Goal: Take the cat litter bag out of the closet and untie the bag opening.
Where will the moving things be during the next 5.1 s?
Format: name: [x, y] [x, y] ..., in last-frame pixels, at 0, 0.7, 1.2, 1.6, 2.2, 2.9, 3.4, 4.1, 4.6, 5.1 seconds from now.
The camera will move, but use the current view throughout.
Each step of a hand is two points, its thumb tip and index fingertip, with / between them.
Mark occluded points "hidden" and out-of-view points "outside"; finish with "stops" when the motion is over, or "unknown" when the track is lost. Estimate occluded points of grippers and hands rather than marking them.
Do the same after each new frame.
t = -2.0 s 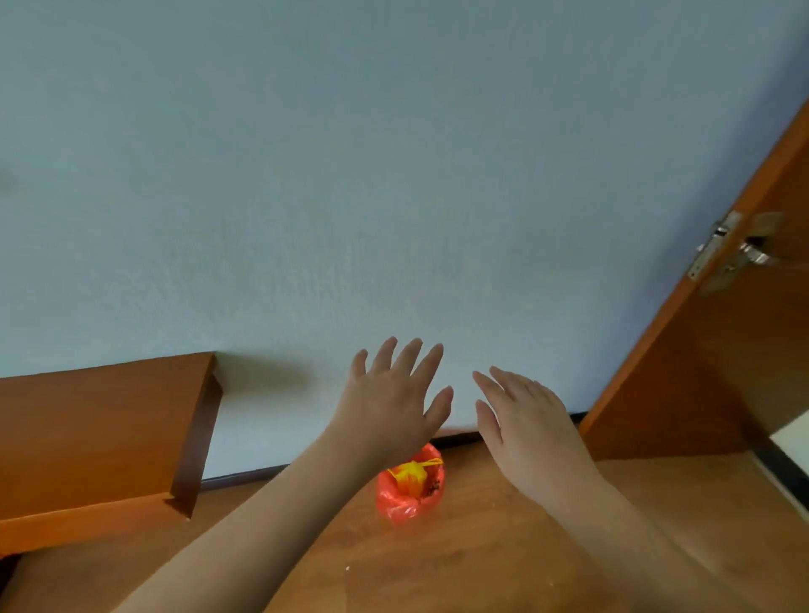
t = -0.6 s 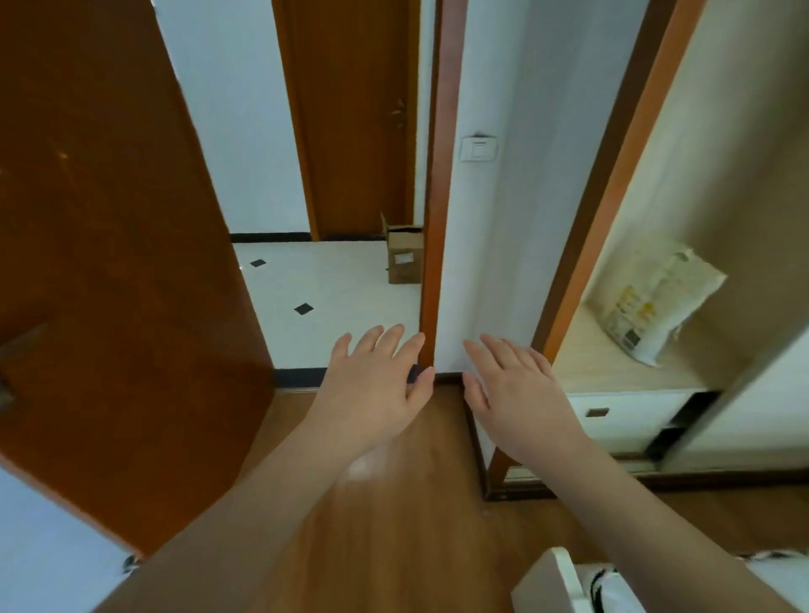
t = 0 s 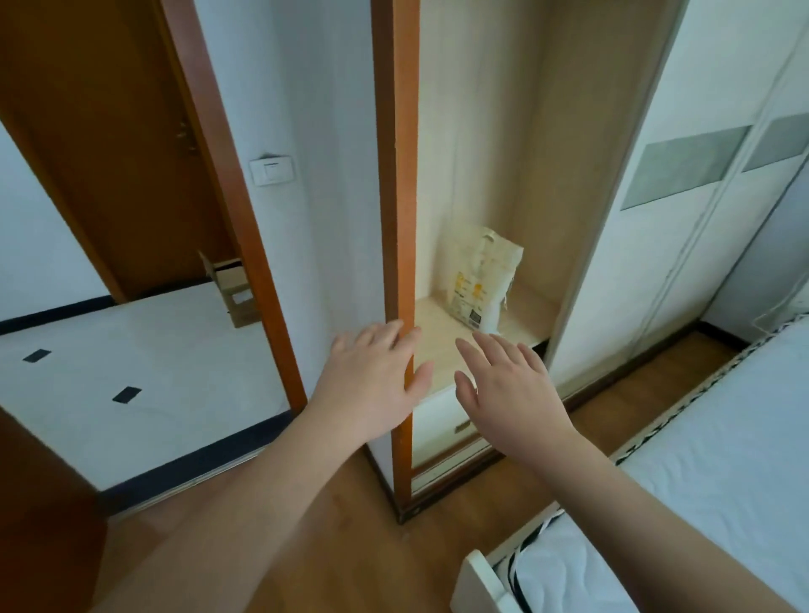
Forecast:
pale yellow cat litter bag: [482, 279] [482, 279] [482, 279] [482, 279] [482, 279] [482, 279] [475, 282] [485, 299] [555, 351] [648, 417]
left hand: [434, 360]/[422, 321] [498, 275]/[489, 258] [484, 256]/[476, 242] [484, 252]/[478, 239] [508, 231]/[502, 218] [489, 243]/[495, 226] [466, 239]/[478, 232] [472, 254]/[468, 249] [540, 285]/[550, 283] [662, 334]/[663, 339]
right hand: [453, 370]/[458, 335] [518, 279]/[521, 260] [496, 267]/[505, 249] [507, 261]/[516, 245] [525, 230]/[531, 219] [507, 244]/[513, 232] [507, 253]/[502, 255] [528, 271]/[522, 275] [607, 321]/[602, 323] [717, 415]/[704, 414]

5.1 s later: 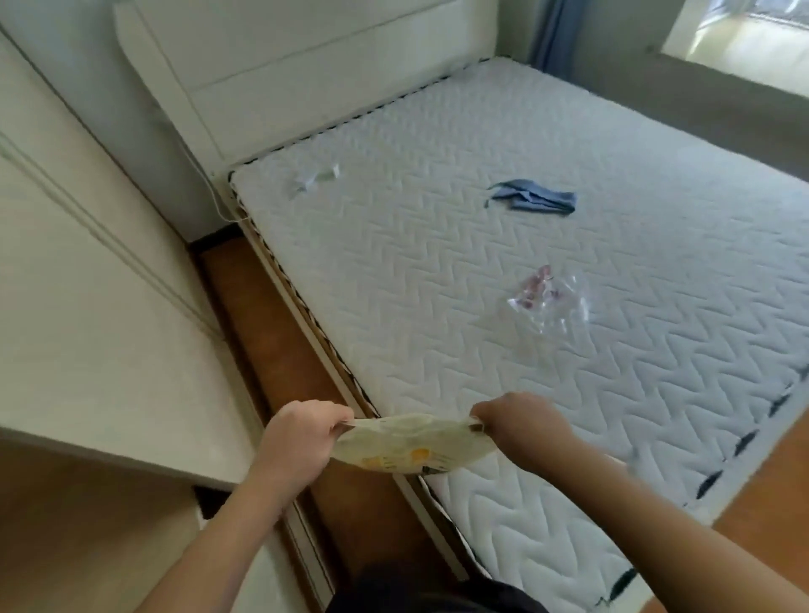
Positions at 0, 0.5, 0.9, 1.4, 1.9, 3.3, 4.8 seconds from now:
pale yellow cat litter bag: [412, 444] [545, 446] [692, 509] outside outside hidden outside
left hand: [345, 423]/[354, 426] [533, 376]/[528, 375] [695, 414]/[702, 419] outside unknown
right hand: [489, 417]/[481, 427] [669, 474]/[655, 480] outside outside unknown

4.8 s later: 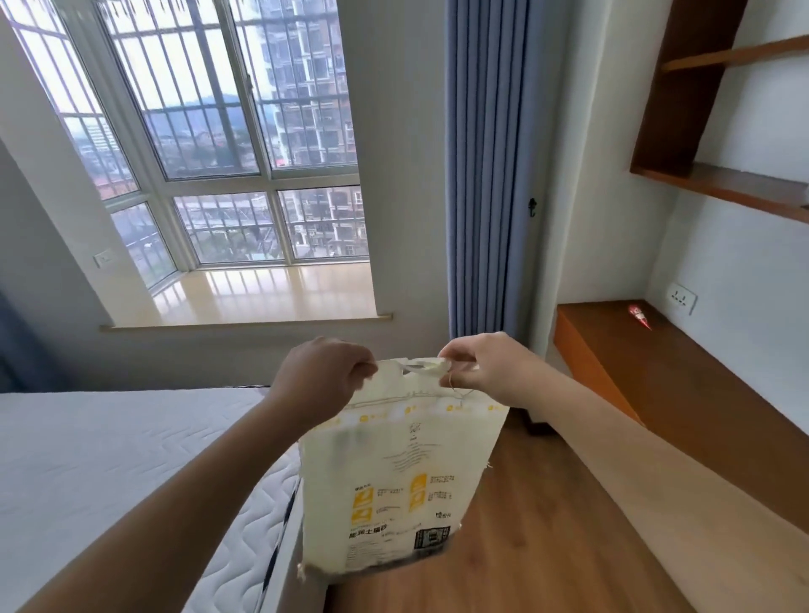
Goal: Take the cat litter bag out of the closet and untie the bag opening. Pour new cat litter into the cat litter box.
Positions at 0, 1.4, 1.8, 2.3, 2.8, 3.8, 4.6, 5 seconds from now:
pale yellow cat litter bag: [397, 461] [401, 289] [424, 272] [429, 269] [399, 278] [391, 273] [393, 278] [389, 295]
left hand: [361, 362]/[368, 375] [395, 266]/[397, 267] [410, 251]/[414, 250] [415, 242]/[415, 248] [379, 268]/[367, 250] [367, 288]/[367, 291] [368, 288]/[366, 295] [366, 332]/[359, 329]
right hand: [435, 382]/[434, 364] [399, 224]/[391, 227] [413, 224]/[411, 232] [421, 254]/[427, 257] [396, 253]/[397, 260] [380, 236]/[379, 237] [370, 273]/[371, 279] [374, 287]/[372, 293]

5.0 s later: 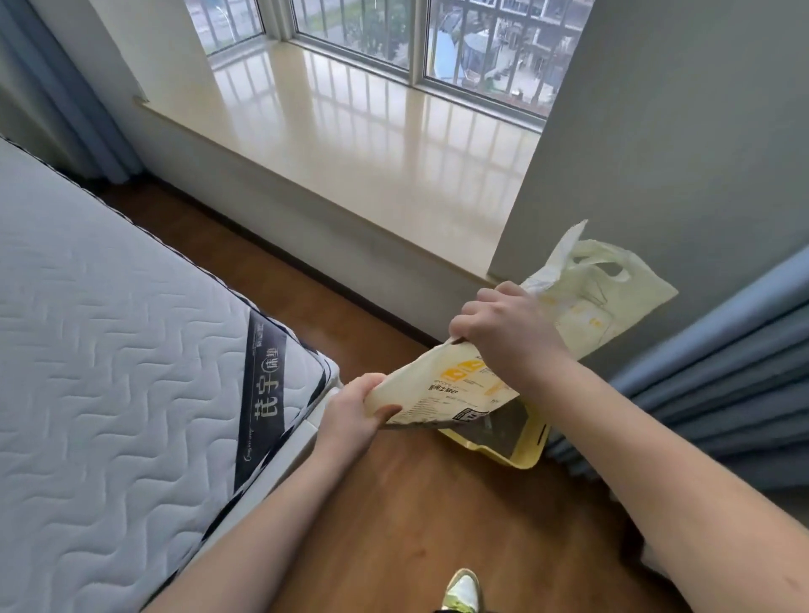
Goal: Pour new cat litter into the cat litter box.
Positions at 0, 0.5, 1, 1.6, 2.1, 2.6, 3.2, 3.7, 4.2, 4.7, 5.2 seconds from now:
pale yellow cat litter bag: [506, 351] [461, 391] [438, 407] [427, 412] [423, 421] [427, 416] [428, 413] [424, 412] [425, 415] stops
left hand: [401, 403]/[393, 381] [376, 416]/[379, 409] [375, 398]/[373, 401] [376, 396]/[374, 396] [382, 405]/[380, 404] [390, 388]/[388, 387] [397, 384]/[395, 382] [398, 384]/[397, 382] [403, 387]/[401, 384] [404, 389]/[402, 385] [409, 391]/[407, 388]
right hand: [473, 325]/[457, 338] [452, 368]/[446, 370] [453, 374]/[450, 373] [455, 380]/[451, 382] [461, 389]/[455, 396] [469, 387]/[466, 394] [473, 389]/[468, 397] [472, 391]/[468, 398] [473, 392]/[468, 400] stops

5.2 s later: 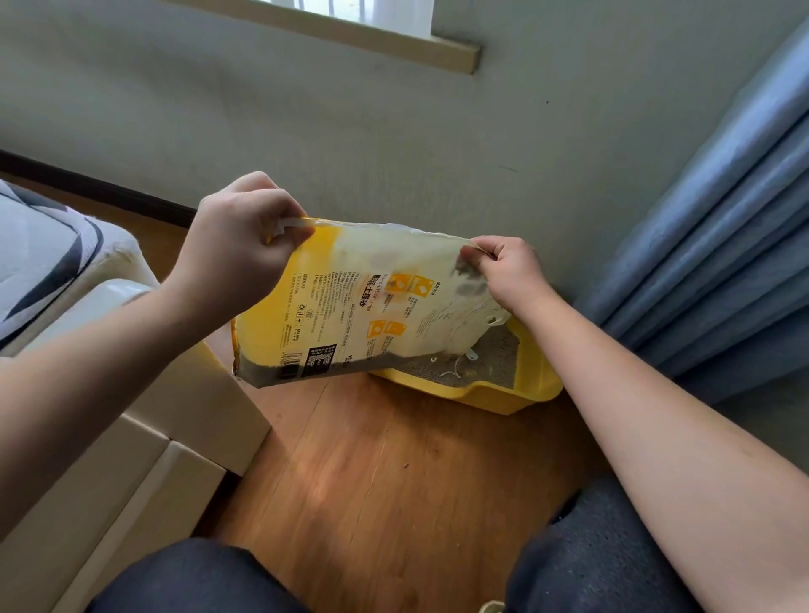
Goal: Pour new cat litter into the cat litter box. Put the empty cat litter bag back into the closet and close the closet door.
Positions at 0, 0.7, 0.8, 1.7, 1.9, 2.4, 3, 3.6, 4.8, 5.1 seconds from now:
pale yellow cat litter bag: [377, 301] [430, 292] [427, 293] [391, 301] [396, 302] [414, 321] [424, 322] [411, 258] hidden hidden
left hand: [309, 227]/[303, 225] [385, 209]/[382, 207] [377, 210]/[377, 209] [321, 230]/[318, 227] [313, 235]/[309, 232] [315, 298]/[310, 304] [329, 334]/[325, 336] [395, 226]/[384, 228] unknown
right hand: [461, 246]/[456, 262] [516, 226]/[507, 238] [511, 226]/[502, 235] [474, 230]/[467, 245] [472, 229]/[465, 241] [462, 239]/[458, 254] [436, 250]/[432, 264] [395, 179]/[389, 196] unknown

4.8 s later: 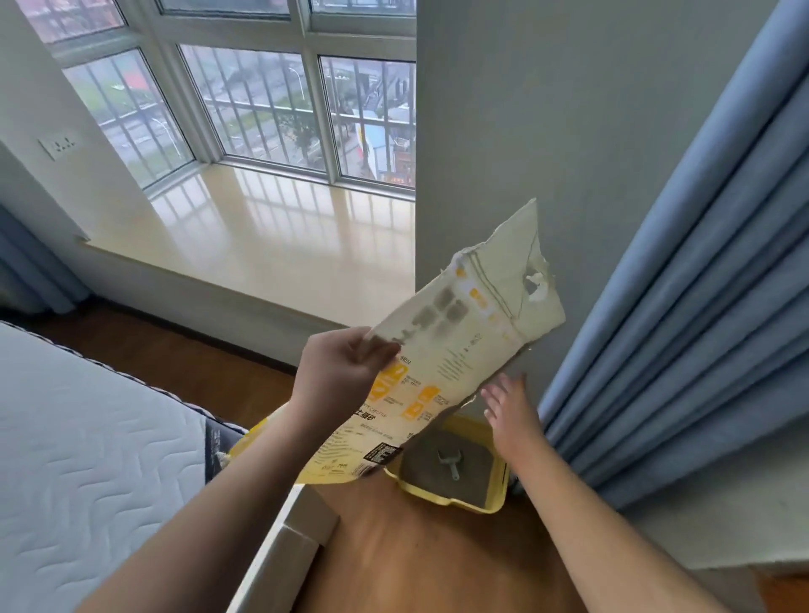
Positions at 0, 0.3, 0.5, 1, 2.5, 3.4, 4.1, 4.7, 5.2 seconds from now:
pale yellow cat litter bag: [423, 354] [417, 311] [400, 307] [363, 320] [339, 408] outside hidden hidden hidden
left hand: [394, 344]/[395, 354] [370, 303]/[371, 313] [331, 311]/[332, 320] [293, 349]/[289, 350] [288, 290]/[270, 295] outside unknown
right hand: [513, 373]/[493, 380] [522, 288]/[482, 287] [511, 264]/[473, 272] [471, 254]/[461, 282] [424, 315]/[419, 311] outside unknown

